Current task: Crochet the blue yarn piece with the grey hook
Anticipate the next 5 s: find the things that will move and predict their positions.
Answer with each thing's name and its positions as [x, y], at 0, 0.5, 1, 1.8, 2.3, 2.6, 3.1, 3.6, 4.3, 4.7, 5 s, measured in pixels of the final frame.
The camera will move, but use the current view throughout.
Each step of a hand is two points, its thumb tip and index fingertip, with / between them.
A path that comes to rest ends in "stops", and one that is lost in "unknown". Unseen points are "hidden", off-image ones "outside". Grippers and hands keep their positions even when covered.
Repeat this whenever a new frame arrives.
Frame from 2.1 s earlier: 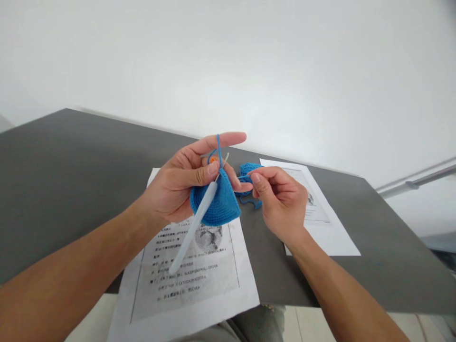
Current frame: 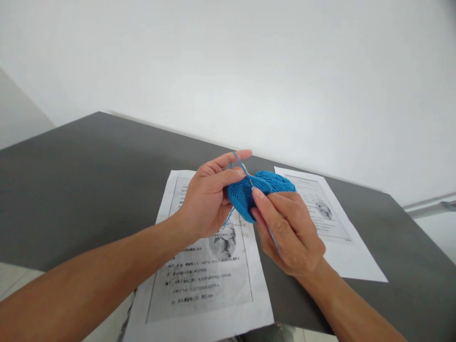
grey crochet hook: [263, 213] [268, 211] [271, 210] [278, 207] [277, 211] [283, 213] [311, 217] [295, 218] [291, 198] [283, 202] [269, 209]
blue crocheted piece with orange stitch marker: [244, 197] [247, 200] [247, 200] [247, 199] [240, 193] [237, 195] [241, 204] [236, 202] [248, 196] [250, 197] [243, 194]
left hand: [249, 170]/[252, 153] [253, 174]/[256, 151] [261, 174]/[258, 150] [259, 186]/[251, 139] [245, 179]/[247, 138] [239, 186]/[257, 148] [246, 198]/[271, 163] [240, 195]/[263, 167] [256, 187]/[261, 150] [262, 183]/[260, 156] [254, 184]/[255, 148]
right hand: [254, 212]/[252, 190] [261, 214]/[256, 196] [264, 214]/[257, 198] [273, 212]/[264, 195] [277, 219]/[261, 201] [278, 219]/[262, 206] [292, 215]/[283, 204] [286, 219]/[268, 213] [287, 192]/[279, 183] [273, 197]/[269, 186] [258, 205]/[255, 192]

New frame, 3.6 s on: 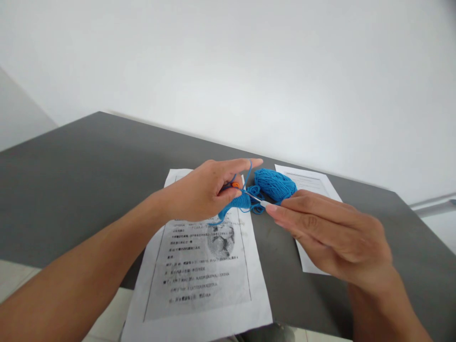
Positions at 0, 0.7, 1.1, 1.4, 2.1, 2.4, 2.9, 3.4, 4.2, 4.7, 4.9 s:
grey crochet hook: [294, 217] [289, 196] [280, 200] [267, 207] [273, 216] [279, 206] [298, 208] [309, 216] [304, 220] [313, 214] [307, 198]
blue crocheted piece with orange stitch marker: [234, 200] [246, 195] [248, 195] [241, 192] [243, 207] [238, 199] [237, 201] [234, 204] [228, 204] [229, 206] [234, 204]
left hand: [237, 193]/[262, 165] [253, 185]/[259, 147] [259, 181]/[258, 153] [252, 182]/[253, 145] [267, 183]/[269, 141] [261, 178]/[261, 145] [262, 184]/[268, 157] [258, 196]/[270, 173] [250, 203]/[267, 186] [250, 206]/[268, 190] [260, 199]/[269, 181]
right hand: [285, 217]/[264, 212] [285, 190]/[277, 181] [271, 195]/[266, 184] [256, 203]/[251, 190] [260, 217]/[258, 207] [266, 210]/[269, 193] [280, 214]/[283, 196] [289, 215]/[292, 204] [287, 220]/[282, 208] [294, 215]/[293, 202] [311, 196]/[298, 188]

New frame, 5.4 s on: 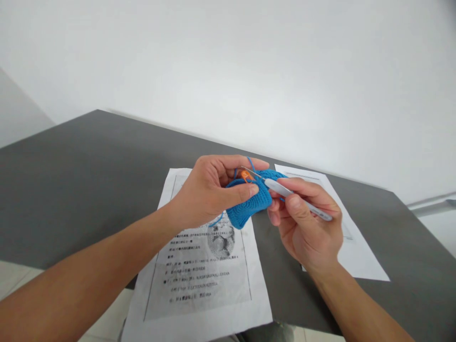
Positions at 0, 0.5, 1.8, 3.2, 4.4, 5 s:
grey crochet hook: [289, 194] [287, 193] [287, 198] [288, 198] [312, 207] [313, 213]
left hand: [267, 192]/[270, 169] [268, 195]/[262, 150] [264, 186]/[269, 168] [265, 204]/[267, 156] [264, 205]/[270, 161] [254, 198]/[265, 159]
right hand: [288, 198]/[286, 182] [284, 200]/[285, 183] [268, 201]/[282, 188] [274, 199]/[284, 187] [301, 206]/[303, 197] [288, 208]/[290, 198]

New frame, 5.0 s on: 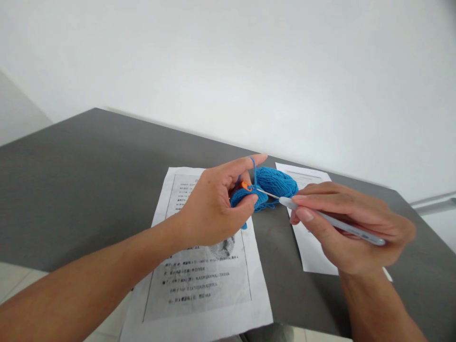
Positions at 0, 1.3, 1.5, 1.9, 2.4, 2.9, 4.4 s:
grey crochet hook: [316, 214] [288, 216] [289, 214] [298, 204] [300, 204] [288, 213] [280, 207]
left hand: [254, 198]/[266, 158] [263, 180]/[263, 150] [261, 173]/[259, 146] [258, 173]/[259, 146] [257, 173]/[258, 146] [260, 170]/[256, 145] [257, 176]/[261, 150]
right hand: [290, 208]/[292, 199] [266, 212]/[280, 197] [270, 210]/[284, 193] [292, 194]/[292, 191] [301, 191]/[291, 193] [271, 207]/[275, 192] [275, 214]/[261, 199]

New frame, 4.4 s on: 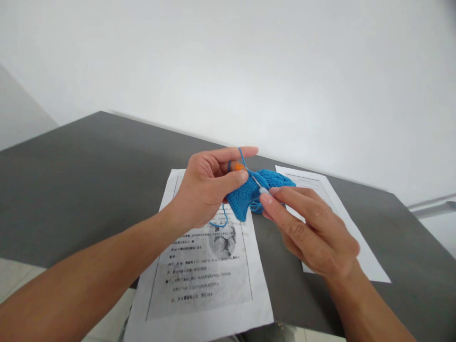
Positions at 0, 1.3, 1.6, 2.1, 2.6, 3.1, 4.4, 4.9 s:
grey crochet hook: [279, 207] [295, 192] [290, 189] [281, 209] [264, 207] [281, 215] [308, 210] [309, 219]
blue crocheted piece with orange stitch marker: [243, 195] [253, 199] [253, 196] [251, 197] [243, 195] [242, 198] [231, 203] [227, 206]
left hand: [258, 177]/[261, 153] [268, 188]/[273, 182] [267, 183]/[271, 173] [262, 181]/[264, 159] [269, 172]/[260, 146] [269, 177]/[269, 151] [256, 198]/[262, 188] [251, 204]/[251, 199]
right hand: [275, 214]/[261, 199] [300, 183]/[286, 185] [298, 178]/[282, 183] [269, 200]/[264, 186] [252, 206]/[249, 181] [264, 218]/[277, 193] [294, 216]/[293, 196] [287, 225]/[287, 210]

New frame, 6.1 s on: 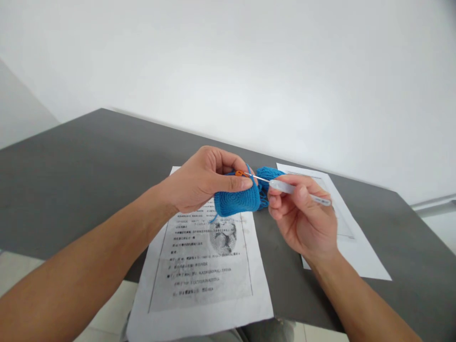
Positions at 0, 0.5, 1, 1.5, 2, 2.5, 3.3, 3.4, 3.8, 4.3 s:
blue crocheted piece with orange stitch marker: [237, 198] [251, 198] [252, 198] [253, 197] [260, 192] [263, 193] [262, 197] stops
left hand: [269, 202]/[249, 188] [283, 195]/[262, 189] [276, 197]/[266, 190] [274, 200]/[273, 176] [277, 198]/[276, 176] [274, 184]/[272, 180] [271, 180]/[267, 182] [273, 181]/[268, 182] [275, 185]/[268, 180] [272, 182]/[265, 180]
right hand: [295, 188]/[283, 181] [290, 190]/[285, 177] [295, 189]/[289, 176] [287, 188]/[285, 175] [278, 185]/[292, 174] [281, 185]/[294, 174] [279, 187]/[292, 175] stops

